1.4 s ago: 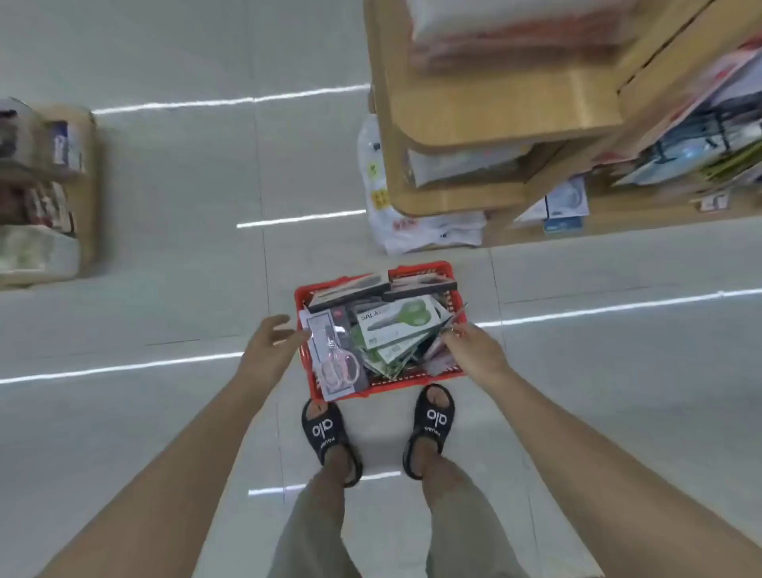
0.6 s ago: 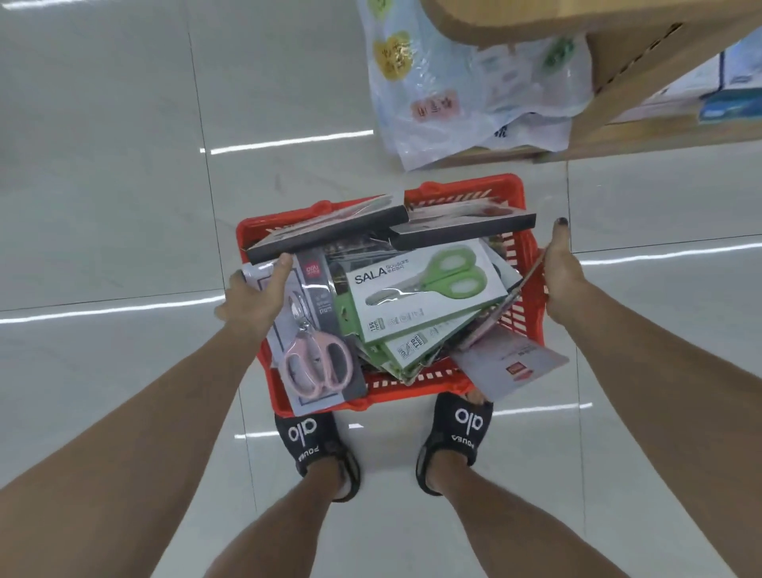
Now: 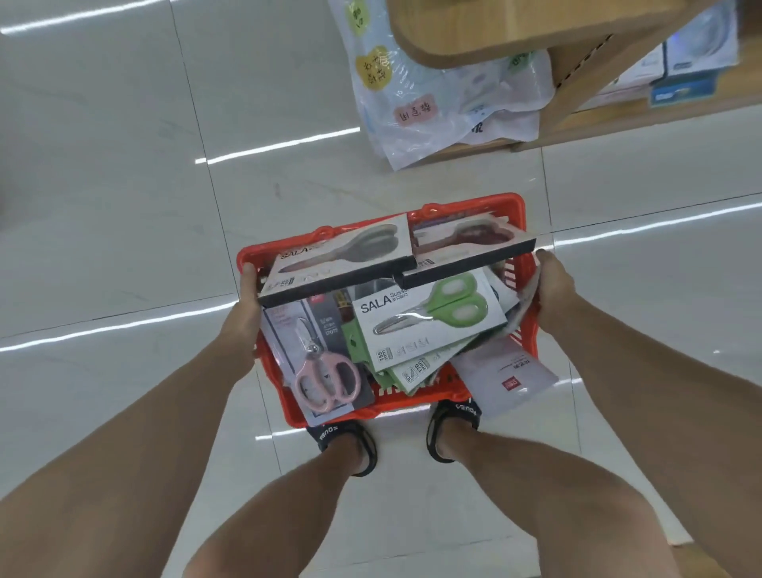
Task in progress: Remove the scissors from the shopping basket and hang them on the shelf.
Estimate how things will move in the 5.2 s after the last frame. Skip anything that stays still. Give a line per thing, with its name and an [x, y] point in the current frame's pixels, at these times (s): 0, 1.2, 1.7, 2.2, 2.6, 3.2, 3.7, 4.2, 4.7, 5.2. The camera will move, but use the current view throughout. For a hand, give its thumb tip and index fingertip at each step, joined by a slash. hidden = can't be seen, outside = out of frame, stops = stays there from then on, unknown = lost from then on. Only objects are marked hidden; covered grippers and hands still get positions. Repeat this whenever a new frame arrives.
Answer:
red shopping basket: [391, 310] hidden hidden hidden hidden hidden hidden hidden hidden outside

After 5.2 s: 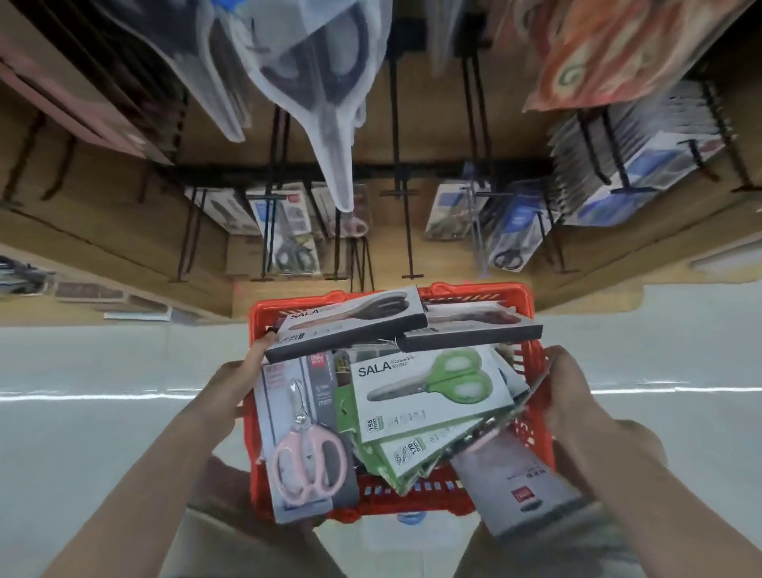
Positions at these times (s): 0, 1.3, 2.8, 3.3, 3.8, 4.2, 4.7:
red shopping basket: [399, 403] [390, 370] [401, 346] stops
black SALA scissors box: [346, 323] [346, 323] [304, 294] [255, 304] [263, 296] [242, 311] [219, 316]
black SALA scissors box: [472, 327] [472, 327] [472, 327] [472, 327] [411, 312] [346, 305] [267, 331]
left hand: [276, 331]/[284, 371] [317, 318]/[317, 346] [279, 308]/[273, 307] [208, 303]/[206, 301] [220, 282]/[228, 288] [195, 286]/[205, 289] [181, 287]/[192, 288]
right hand: [541, 359]/[523, 354] [478, 348]/[465, 350] [336, 347]/[341, 335] [289, 335]/[289, 298] [388, 326]/[388, 322] [323, 305]/[310, 307] [250, 311]/[241, 307]

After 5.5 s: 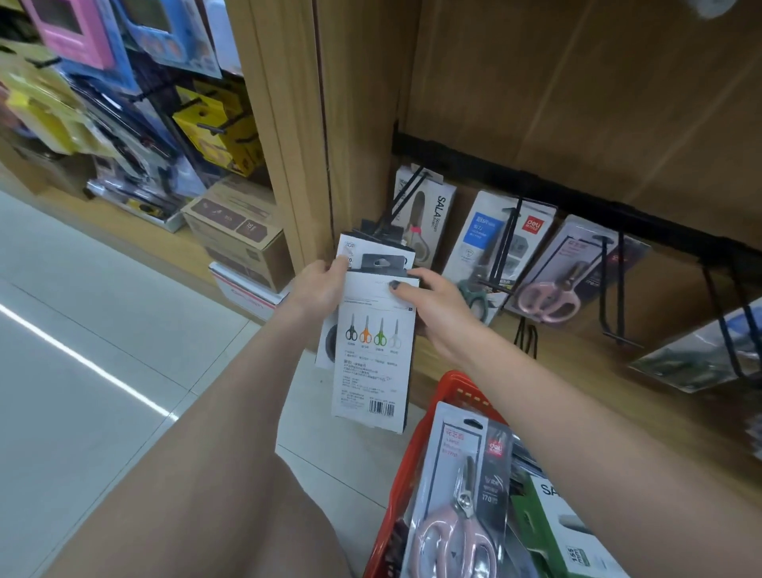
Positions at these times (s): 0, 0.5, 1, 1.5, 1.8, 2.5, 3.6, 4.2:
black SALA scissors box: [363, 268] [401, 211] [414, 218] stops
black SALA scissors box: [374, 348] [381, 289] [373, 289] [354, 323] [364, 326] [388, 262] [410, 230] [410, 230]
green SALA scissors box: [571, 524] [571, 524] [571, 524] [571, 524] [571, 524] [571, 524] [571, 524] [562, 499]
left hand: [342, 252]/[347, 275] [348, 254]/[344, 276] [396, 333]/[381, 272] [355, 325]/[367, 305] [337, 274]/[309, 276] [363, 240]/[278, 225] [478, 395]/[453, 358] [592, 534]/[510, 458]
right hand: [391, 286]/[391, 276] [411, 239]/[417, 233] [392, 244]/[408, 253] [385, 299]/[389, 290] [386, 299]/[389, 288] [410, 237]/[418, 242] [560, 403]/[555, 396] [638, 556]/[652, 490]

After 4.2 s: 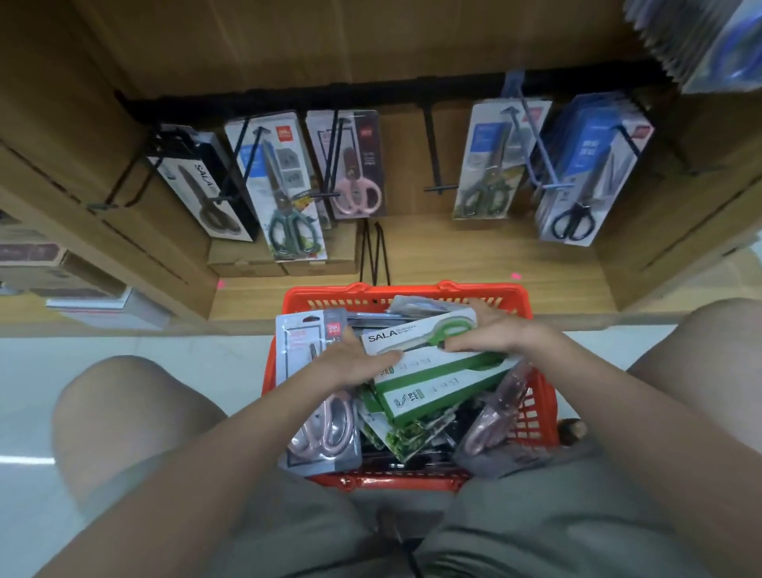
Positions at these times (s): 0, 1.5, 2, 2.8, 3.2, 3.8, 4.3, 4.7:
green SALA scissors box: [423, 343] [228, 304] [203, 277] [198, 212] [197, 199] [200, 187] stops
green SALA scissors box: [441, 384] [141, 320] [115, 327] [148, 323] [154, 316] [158, 297] [166, 275] [179, 223]
left hand: [402, 350]/[351, 331] [144, 225]/[186, 259] [95, 242]/[74, 246] [123, 242]/[57, 248] [125, 233]/[62, 248] [84, 212]/[79, 243] [85, 221]/[61, 237] [99, 222]/[61, 246]
right hand: [441, 349]/[464, 301] [212, 301]/[214, 291] [192, 277]/[191, 263] [179, 210]/[207, 213] [188, 215]/[243, 217] [167, 279]/[164, 269] [177, 261]/[174, 252] [183, 214]/[187, 211]

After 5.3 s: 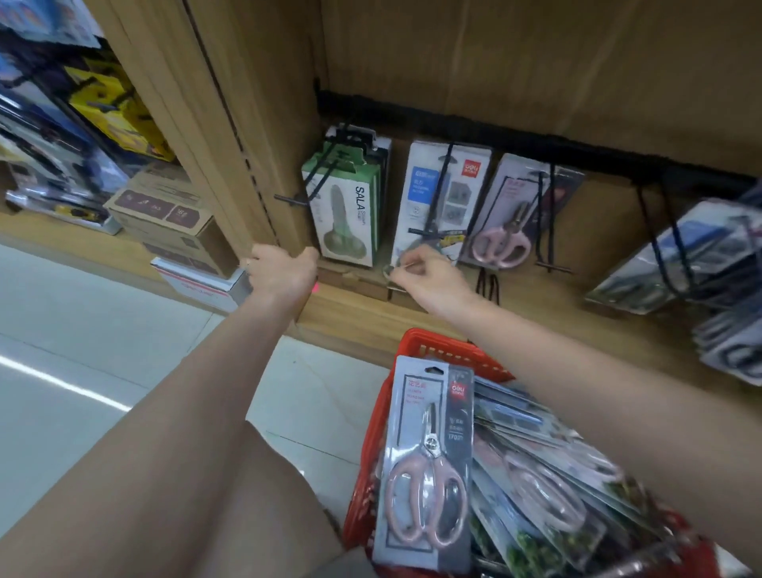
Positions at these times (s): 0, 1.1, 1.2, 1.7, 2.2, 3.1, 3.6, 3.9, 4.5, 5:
pink scissors pack: [426, 462] [445, 464] [443, 455] [506, 442] [530, 421] [469, 459] [466, 456] [464, 450] [456, 450] [448, 449]
pink scissors pack: hidden outside outside outside [705, 518] [544, 440] [544, 436] [532, 432] [480, 417] [472, 408]
pink scissors pack: hidden outside outside outside outside outside [631, 557] [652, 512] [521, 426] [500, 410]
left hand: [309, 247]/[265, 253] [459, 406]/[458, 389] [459, 397]/[458, 382] [524, 380]/[524, 371] [573, 353]/[569, 360] [571, 386]/[579, 384] [572, 387]/[567, 372] [557, 380]/[567, 375] [513, 356]/[524, 370] [509, 336]/[519, 349]
right hand: [388, 269]/[397, 263] [525, 441]/[515, 402] [539, 433]/[529, 391] [714, 575]/[674, 525] [690, 445]/[724, 456] outside/[703, 554] [668, 543]/[682, 546] [698, 458]/[693, 459] [559, 365]/[606, 366] [542, 324]/[566, 322]

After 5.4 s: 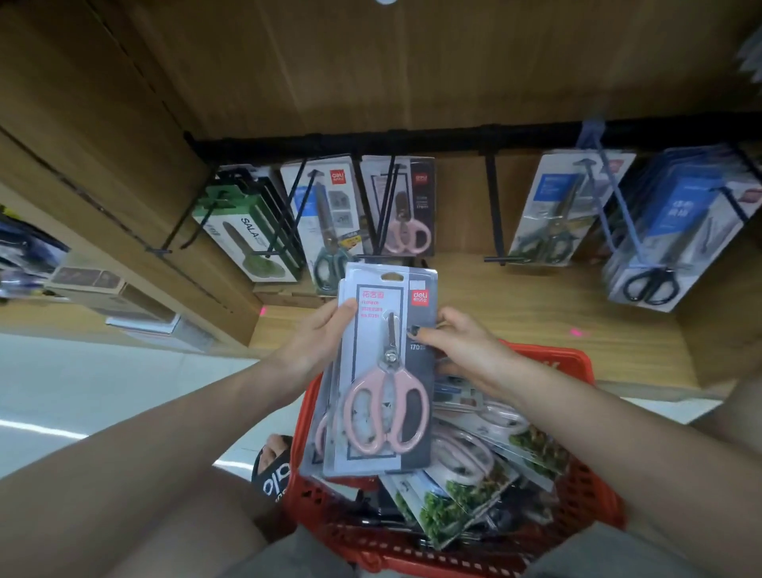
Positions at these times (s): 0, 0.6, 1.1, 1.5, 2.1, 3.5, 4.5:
pink scissors pack: [318, 411] [317, 400] [297, 400] [266, 369] [266, 381] [325, 362] [280, 372]
pink scissors pack: [342, 375] [340, 372] [315, 377] [282, 355] [287, 365] [349, 349] [387, 325]
pink scissors pack: [385, 369] [374, 363] [373, 364] [378, 337] [413, 268] [370, 208] [370, 208]
left hand: [354, 299]/[372, 304] [341, 286]/[363, 303] [310, 271]/[334, 309] [280, 253]/[271, 301] [300, 255]/[285, 299] [322, 247]/[346, 283] [304, 264]/[277, 305]
right hand: [409, 334]/[416, 331] [405, 319]/[399, 297] [405, 321]/[393, 302] [413, 302]/[404, 289] [434, 230]/[425, 215] [388, 310]/[390, 305] [414, 280]/[407, 275]

